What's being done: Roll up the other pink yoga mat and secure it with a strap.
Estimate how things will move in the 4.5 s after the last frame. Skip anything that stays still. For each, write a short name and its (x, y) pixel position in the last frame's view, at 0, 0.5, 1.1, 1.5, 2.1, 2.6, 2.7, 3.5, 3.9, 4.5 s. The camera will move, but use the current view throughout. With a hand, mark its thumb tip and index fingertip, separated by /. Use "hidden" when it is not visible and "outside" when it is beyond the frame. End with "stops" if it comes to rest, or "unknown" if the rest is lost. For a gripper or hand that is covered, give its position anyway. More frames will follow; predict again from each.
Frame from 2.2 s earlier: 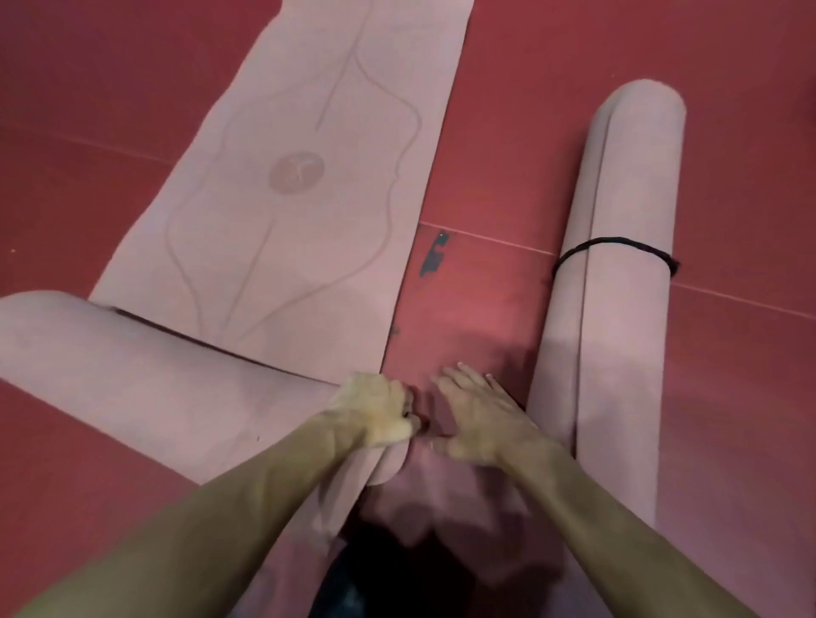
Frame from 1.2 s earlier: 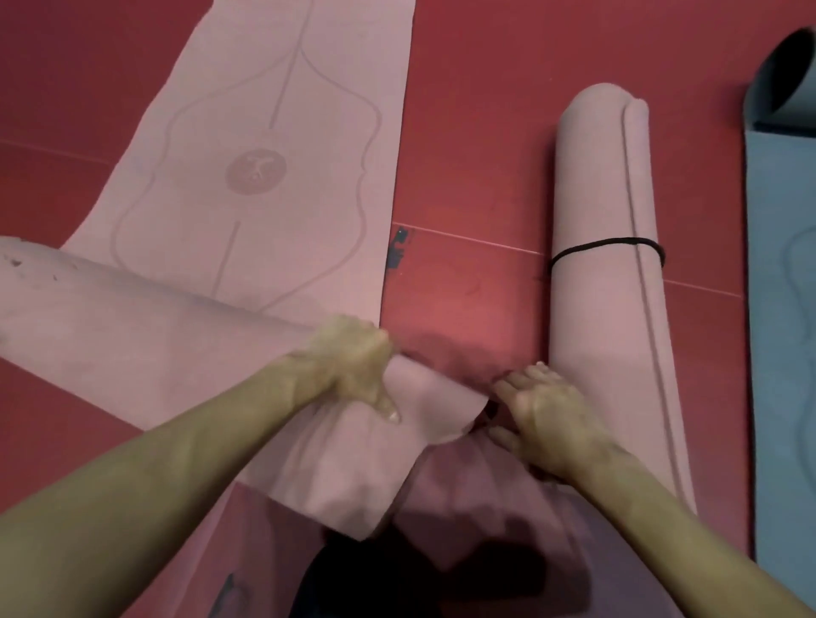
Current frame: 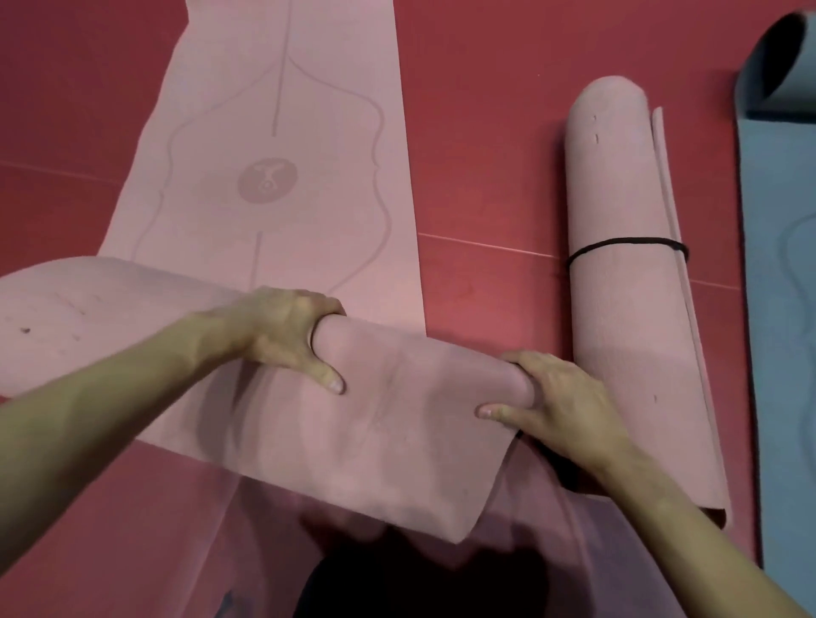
pink yoga mat with line markings: (261, 293) (239, 365) (227, 398) (215, 426) (217, 474) (205, 550) (201, 553) (201, 572) (202, 573) (202, 565)
rolled pink yoga mat with black strap: (631, 287) (620, 308) stops
left hand: (345, 393)/(343, 334) (296, 511)/(274, 415) (250, 555)/(254, 500) (240, 600)/(244, 548) outside outside outside outside outside outside
right hand: (478, 407)/(495, 361) (302, 454)/(317, 406) outside/(267, 509) outside/(308, 556) outside outside outside outside outside outside

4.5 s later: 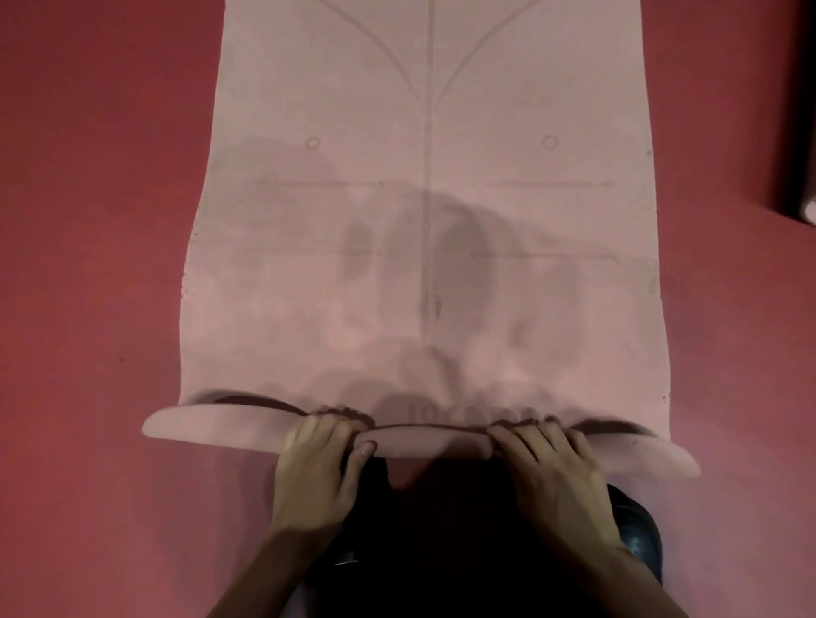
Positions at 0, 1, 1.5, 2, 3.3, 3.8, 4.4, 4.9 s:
pink yoga mat with line markings: (427, 242) (425, 240) (428, 243) (428, 242) (426, 233) (429, 226) (429, 217) (430, 209)
left hand: (364, 438)/(361, 435) (390, 422)/(379, 408) (330, 395)/(310, 412) (350, 371)/(315, 390) (328, 404)/(323, 372) (328, 350)/(309, 357) (396, 364)/(386, 328) (394, 339)/(379, 314)
right hand: (511, 462)/(498, 432) (512, 421)/(508, 406) (512, 415)/(515, 409) (510, 419)/(516, 402) (504, 385)/(521, 378) (511, 390)/(521, 364) (515, 371)/(527, 342) (467, 369)/(469, 326)

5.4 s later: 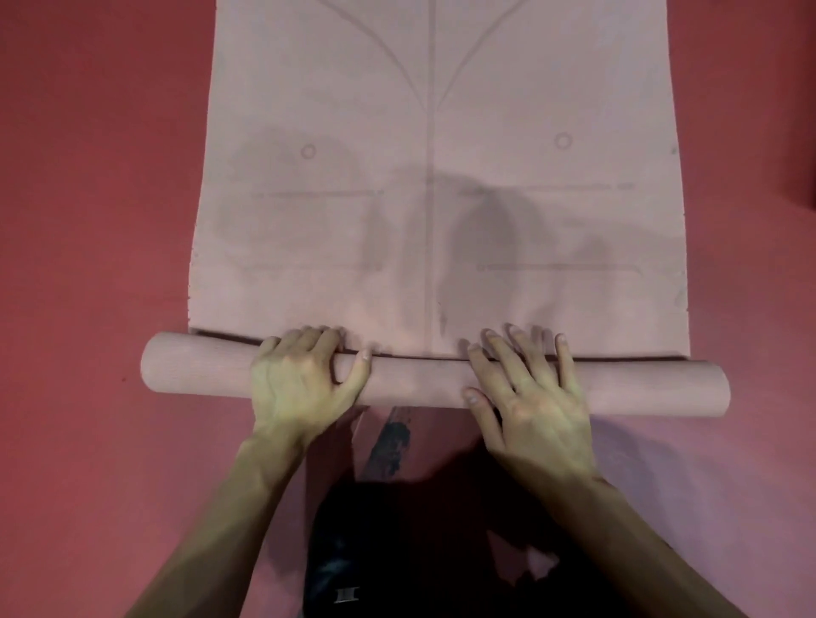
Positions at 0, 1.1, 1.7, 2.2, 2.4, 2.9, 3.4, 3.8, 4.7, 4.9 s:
pink yoga mat with line markings: (435, 219) (435, 214) (433, 198) (434, 191) (434, 184) (433, 173) (425, 151) (423, 135) (431, 128) (430, 132)
left hand: (355, 342)/(328, 344) (429, 382)/(420, 339) (436, 364)/(421, 319) (438, 352)/(419, 309) (425, 339)/(405, 291) (433, 337)/(424, 287) (432, 317)/(408, 282) (433, 292)/(403, 282) (372, 288)/(313, 281) (353, 278)/(296, 295)
right hand: (476, 381)/(480, 338) (482, 385)/(496, 342) (478, 359)/(488, 314) (482, 361)/(497, 315) (482, 348)/(493, 301) (462, 354)/(491, 299) (459, 332)/(468, 281) (460, 317)/(469, 271) (464, 290)/(475, 247) (463, 298)/(475, 252)

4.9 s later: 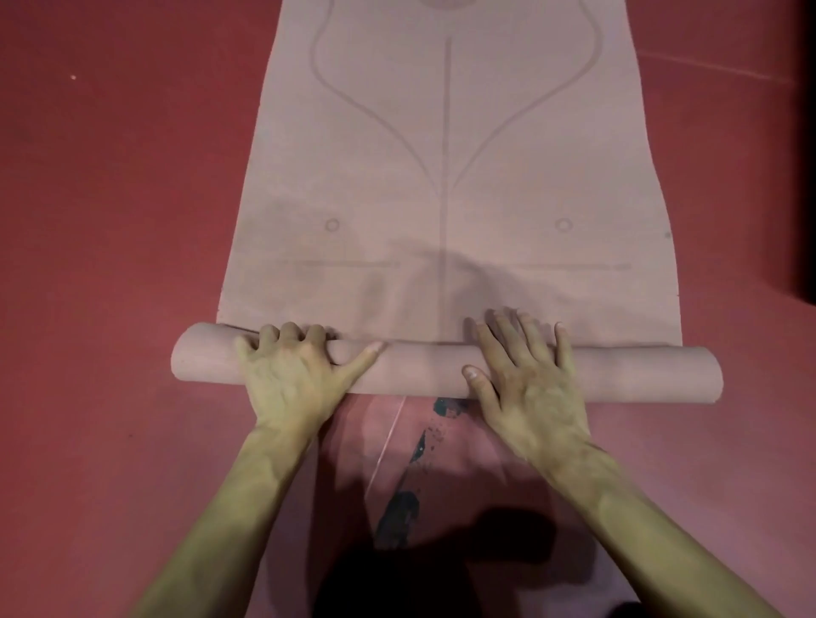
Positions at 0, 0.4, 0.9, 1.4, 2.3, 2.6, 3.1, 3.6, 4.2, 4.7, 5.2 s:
pink yoga mat with line markings: (446, 217) (446, 210) (446, 200) (445, 201) (436, 165) (462, 145) (463, 143) (451, 132) (452, 130) (454, 143) (454, 132)
left hand: (370, 344)/(312, 357) (428, 387)/(399, 329) (418, 354)/(394, 305) (419, 336)/(395, 294) (434, 347)/(409, 294) (426, 323)/(414, 285) (436, 321)/(413, 277) (436, 319)/(416, 270) (366, 316)/(388, 268) (441, 333)/(442, 274) (451, 317)/(439, 264)
right hand: (475, 367)/(485, 323) (474, 361)/(483, 315) (484, 358)/(500, 311) (497, 361)/(507, 317) (511, 337)/(502, 299) (502, 335)/(498, 293) (496, 318)/(495, 289) (488, 321)/(494, 273) (498, 320)/(498, 268) (500, 334)/(509, 269) (496, 302)/(499, 261)

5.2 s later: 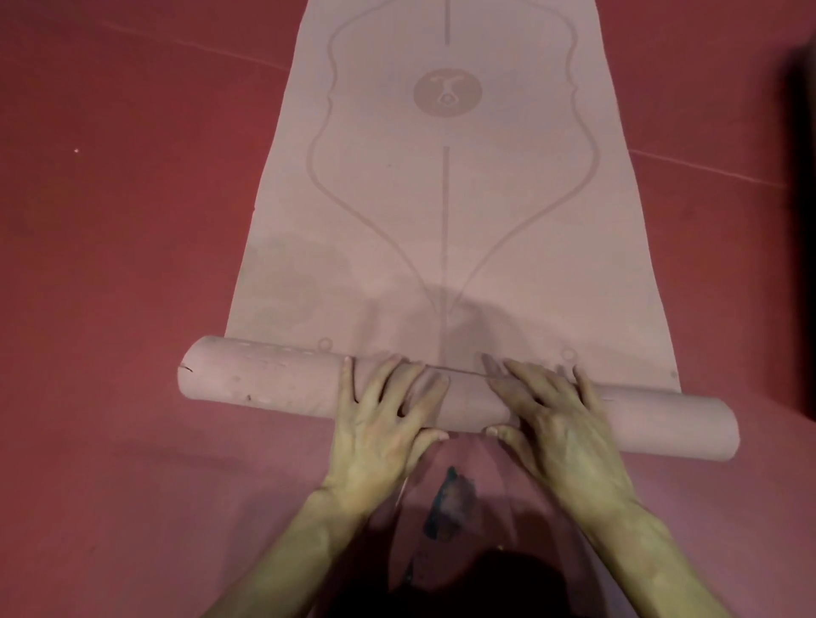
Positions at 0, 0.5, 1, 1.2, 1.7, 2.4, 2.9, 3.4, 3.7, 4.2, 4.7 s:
pink yoga mat with line markings: (450, 242) (452, 238) (444, 232) (445, 230) (445, 224) (444, 212) (444, 207) (446, 204) stops
left hand: (445, 430)/(433, 374) (433, 426)/(408, 353) (413, 422)/(396, 359) (419, 418)/(396, 359) (426, 399)/(408, 350) (422, 399)/(407, 331) (428, 381)/(408, 321) (418, 369)/(412, 324) (435, 350)/(413, 313) (428, 356)/(412, 302) (439, 336)/(417, 292)
right hand: (492, 423)/(495, 373) (494, 424)/(488, 374) (491, 419)/(482, 368) (494, 418)/(481, 366) (495, 406)/(513, 353) (491, 388)/(497, 334) (489, 375)/(499, 329) (489, 380)/(496, 320) (485, 363)/(493, 306) (491, 368)/(492, 304) (490, 358)/(490, 301)

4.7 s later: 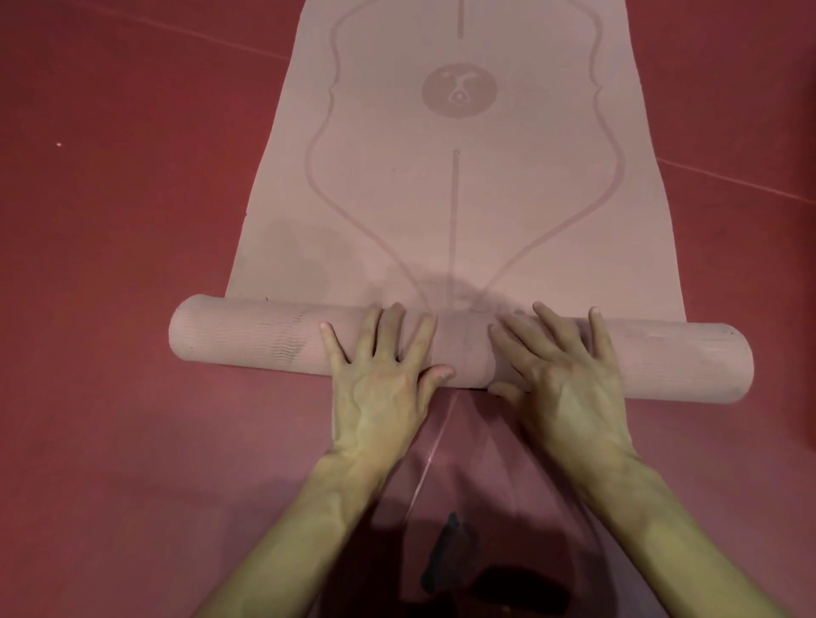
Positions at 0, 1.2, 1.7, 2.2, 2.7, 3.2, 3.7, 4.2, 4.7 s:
pink yoga mat with line markings: (459, 217) (452, 197) (439, 149) (456, 140) (469, 114) (463, 109) (461, 118) (464, 138) (462, 148)
left hand: (444, 366)/(421, 315) (435, 344)/(416, 286) (441, 335)/(417, 282) (442, 313)/(422, 277) (453, 296)/(422, 257) (454, 297)/(429, 243) (430, 321)/(428, 252) (465, 336)/(437, 275) (441, 355)/(436, 283)
right hand: (499, 391)/(502, 329) (502, 350)/(502, 286) (508, 342)/(498, 280) (479, 323)/(498, 281) (480, 285)/(493, 258) (475, 292)/(492, 251) (480, 330)/(491, 259) (474, 332)/(499, 272) (487, 361)/(491, 289)

